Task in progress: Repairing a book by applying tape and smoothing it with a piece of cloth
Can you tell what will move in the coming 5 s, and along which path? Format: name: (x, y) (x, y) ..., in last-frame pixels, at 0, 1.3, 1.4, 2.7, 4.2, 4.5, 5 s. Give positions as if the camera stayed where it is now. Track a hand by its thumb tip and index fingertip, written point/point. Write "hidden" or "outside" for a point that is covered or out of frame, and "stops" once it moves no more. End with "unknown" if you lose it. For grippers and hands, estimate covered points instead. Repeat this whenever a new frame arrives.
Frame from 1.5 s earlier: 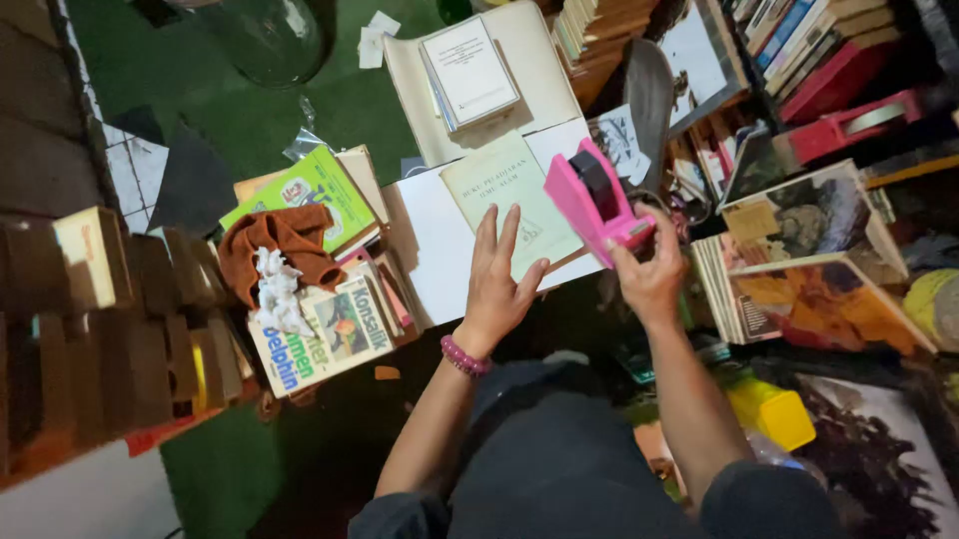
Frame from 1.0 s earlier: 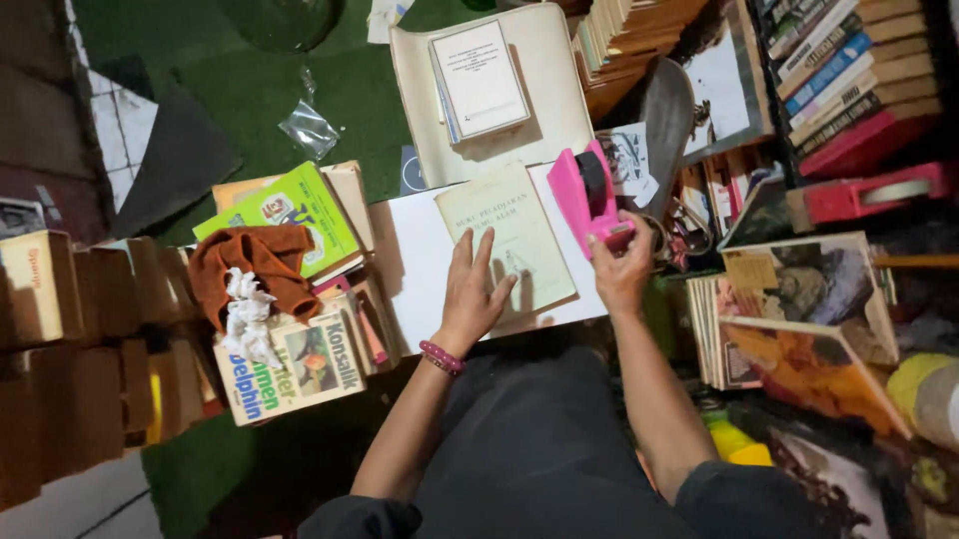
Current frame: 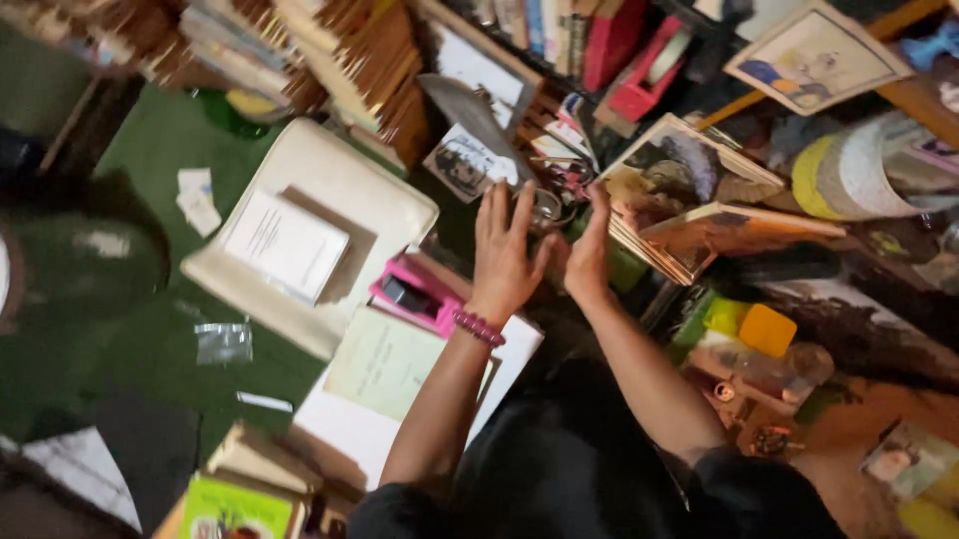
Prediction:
roll of clear tape: (667, 58) (668, 56) (668, 56) (376, 451) (393, 425) (385, 418) (370, 421)
black tape spool: hidden (657, 64) (655, 63) (376, 449) (393, 424) (403, 400) (402, 389)
left hand: (556, 241)/(532, 185) (640, 117)/(637, 69) (629, 106)/(628, 63) (380, 454)/(336, 446) (367, 439)/(359, 407) (404, 430)/(357, 402) (393, 431)/(350, 397)
right hand: (547, 227)/(592, 185) (666, 60)/(677, 61) (656, 76)/(669, 72) (401, 455)/(389, 425) (412, 408)/(397, 385) (412, 404)/(396, 384) (408, 394)/(395, 374)

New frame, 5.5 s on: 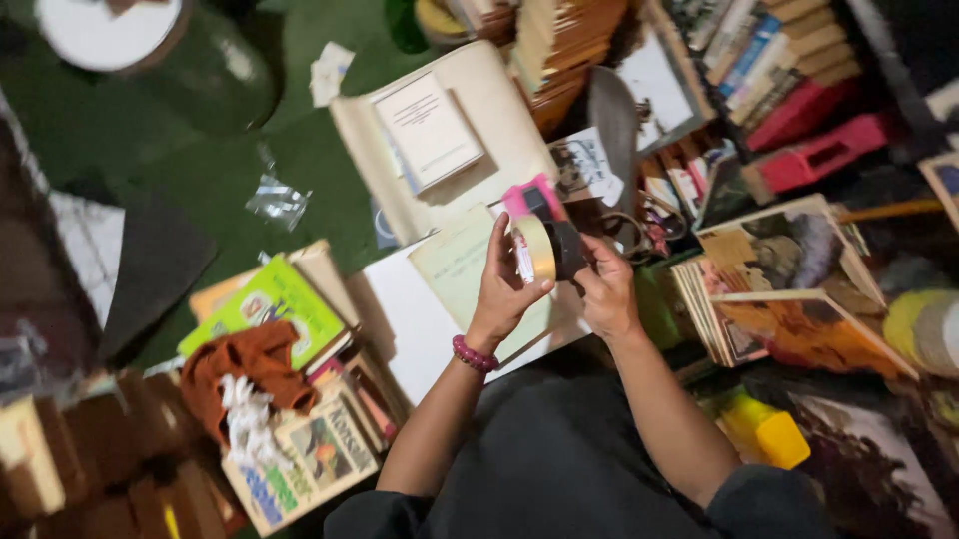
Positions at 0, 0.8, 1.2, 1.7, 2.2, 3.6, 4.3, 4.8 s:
roll of clear tape: (532, 250) (804, 150) (836, 141) (831, 139) (741, 130) (513, 272) (462, 257) (457, 257)
black tape spool: (566, 249) (825, 177) (845, 166) hidden hidden hidden hidden hidden
left hand: (558, 286)/(505, 213) (817, 171)/(780, 123) (846, 159)/(819, 116) (842, 162)/(818, 113) (761, 160)/(711, 96) (479, 295)/(478, 264) (470, 279)/(466, 270) (465, 279)/(461, 275)
right hand: (565, 260)/(567, 237) (826, 187)/(846, 180) (844, 160)/(862, 157) (840, 156)/(856, 150) (773, 112)/(766, 102) (537, 272)/(517, 254) (548, 212)/(549, 189) (534, 219)/(551, 209)

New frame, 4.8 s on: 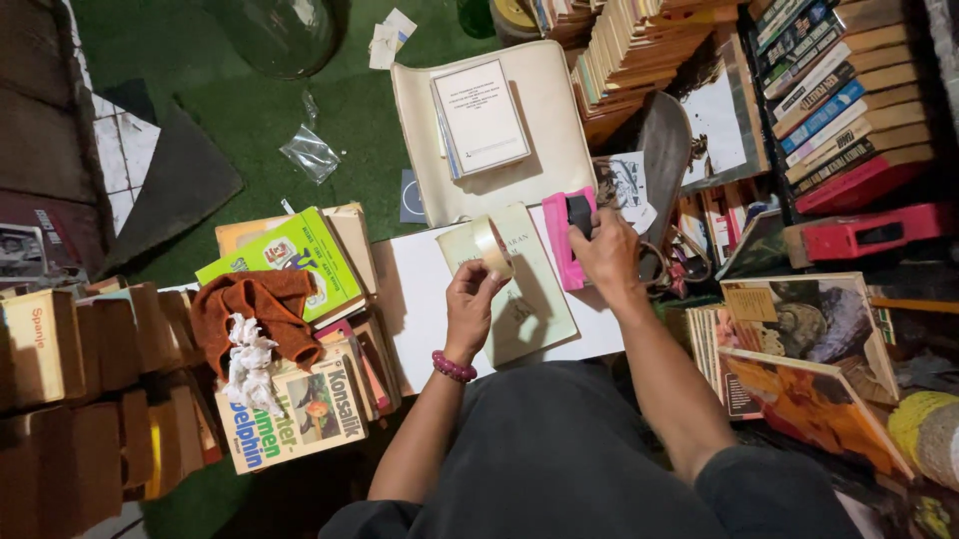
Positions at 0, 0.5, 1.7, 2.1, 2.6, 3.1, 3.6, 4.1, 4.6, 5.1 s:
roll of clear tape: (491, 250) (501, 246) (523, 252) (517, 259) (504, 269) (509, 283) (487, 294) (454, 288) (472, 271) (475, 270)
black tape spool: (578, 216) (577, 210) (543, 249) (536, 257) (518, 269) (520, 283) (495, 294) (447, 289) (471, 270) (473, 269)
left hand: (494, 273)/(491, 268) (504, 272)/(504, 267) (526, 284)/(525, 276) (516, 288)/(516, 283) (495, 293)/(494, 284) (497, 307)/(497, 298) (478, 314)/(477, 311) (470, 309)/(459, 307) (481, 294)/(479, 287) (389, 342)/(363, 320)
right hand: (573, 230)/(592, 225) (572, 225)/(588, 219) (546, 266)/(551, 261) (539, 273)/(546, 268) (527, 282)/(537, 264) (523, 243)/(504, 248) (508, 253)/(491, 252) (494, 301)/(498, 278) (490, 287)/(486, 265) (315, 301)/(292, 285)

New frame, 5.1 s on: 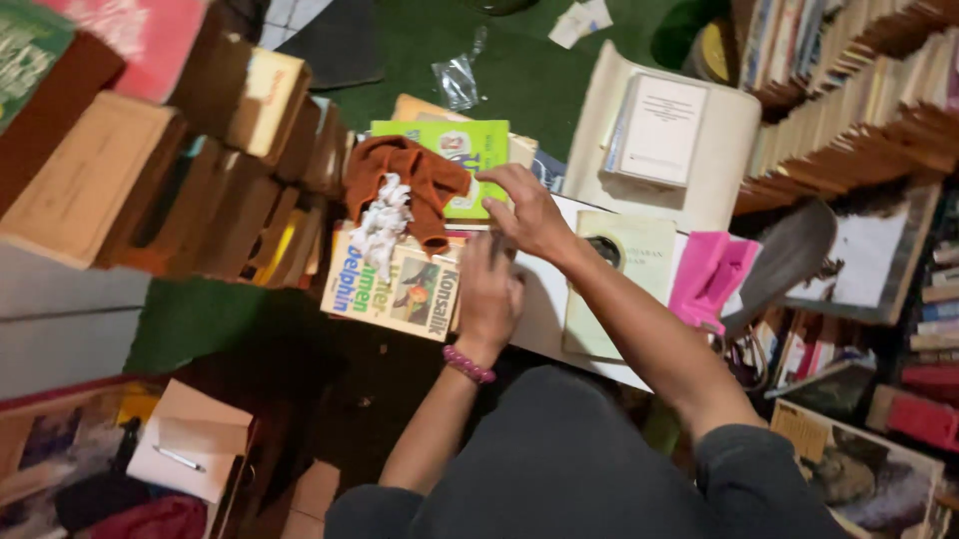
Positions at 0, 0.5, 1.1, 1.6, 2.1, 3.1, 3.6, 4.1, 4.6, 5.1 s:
pink tape dispenser: (710, 280) (710, 280) (710, 280) (710, 280) (730, 278) (721, 298) (730, 295) (744, 284) (745, 281) (719, 295)
rust-brown cloth: (408, 180) (403, 185) (462, 142) (749, 232) (853, 270) (793, 280) (833, 252) (770, 280) (780, 299) (838, 272)
crumpled white rag: (382, 222) (395, 198) (410, 201) (423, 203) stops
left hand: (514, 276)/(509, 244) (408, 230)/(390, 200) (391, 208)/(397, 186) (698, 249)/(697, 201) (778, 332)/(757, 267) (730, 337)/(734, 284) (721, 335)/(724, 285) (729, 337)/(716, 264) stops
right hand: (485, 203)/(476, 178) (423, 174)/(429, 172) (512, 107)/(503, 93) (824, 229)/(805, 219) (867, 257)/(880, 245) (767, 293)/(779, 268) (827, 260)/(820, 290) (746, 290)/(739, 286) (744, 319)/(748, 314) (792, 307)/(794, 320)

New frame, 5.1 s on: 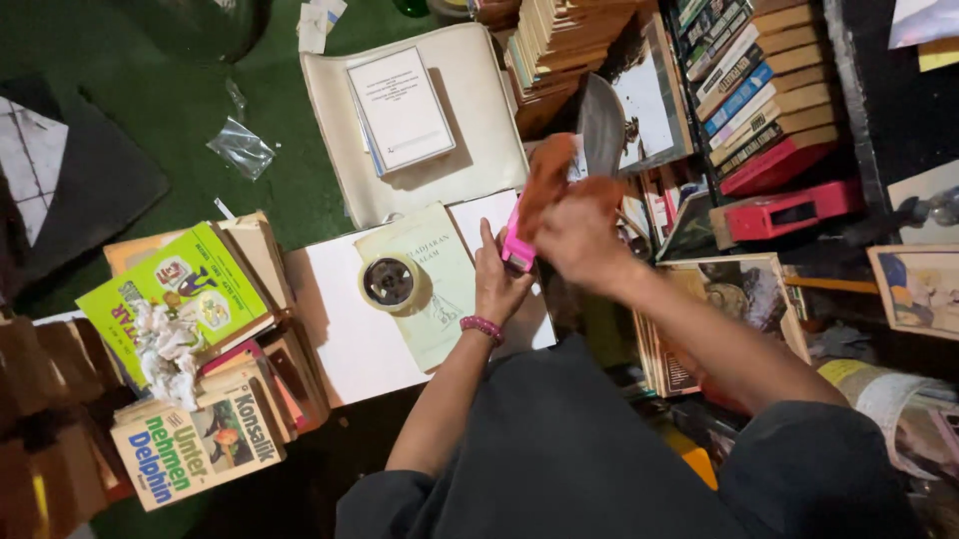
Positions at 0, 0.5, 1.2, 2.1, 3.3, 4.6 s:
pink tape dispenser: (521, 232) (537, 214) (537, 216) (536, 215) (524, 178) (520, 161)
rust-brown cloth: (557, 180) (538, 245) (524, 250) (539, 264) (573, 172) (553, 191)
left hand: (532, 271)/(481, 221) (528, 276)/(482, 221) (533, 272)/(476, 219) (526, 274)/(478, 217) (532, 238)/(509, 210) (531, 225)/(497, 188)
right hand: (537, 236)/(550, 243) (556, 238)/(537, 218) (535, 264)/(532, 253) (539, 268)/(536, 259) (547, 225)/(549, 247) (558, 180)/(571, 128)

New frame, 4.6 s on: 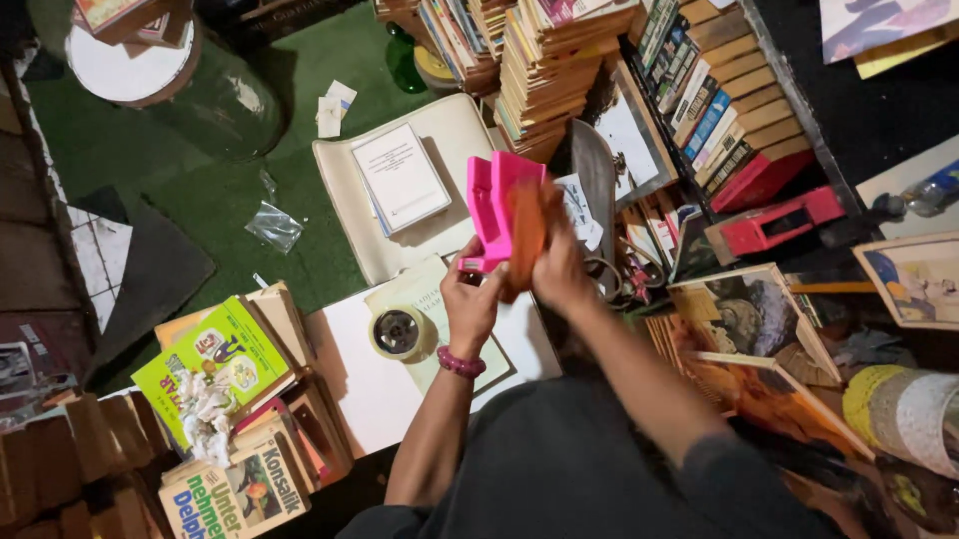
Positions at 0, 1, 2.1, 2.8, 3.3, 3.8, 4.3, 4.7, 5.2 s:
pink tape dispenser: (496, 213) (496, 206) (519, 228) (534, 210) (525, 242) (536, 241) (507, 261) (503, 250) (509, 257)
rust-brown cloth: (526, 235) (547, 203) (547, 214) (539, 238) (548, 220) (590, 229) (577, 201) (577, 195) (570, 252)
left hand: (511, 267)/(478, 239) (510, 263)/(481, 233) (537, 289)/(503, 243) (511, 248)/(489, 229) (516, 252)/(513, 236) (493, 249)/(440, 224) (503, 272)/(473, 247) (496, 253)/(463, 245) (491, 248)/(473, 249)
right hand: (530, 225)/(532, 180) (558, 161)/(551, 145) (518, 198)/(541, 163) (536, 270)/(539, 259) (521, 275)/(554, 223) (566, 250)/(578, 212) (555, 248)/(560, 226) (547, 231)/(568, 229) (578, 245)/(583, 233)

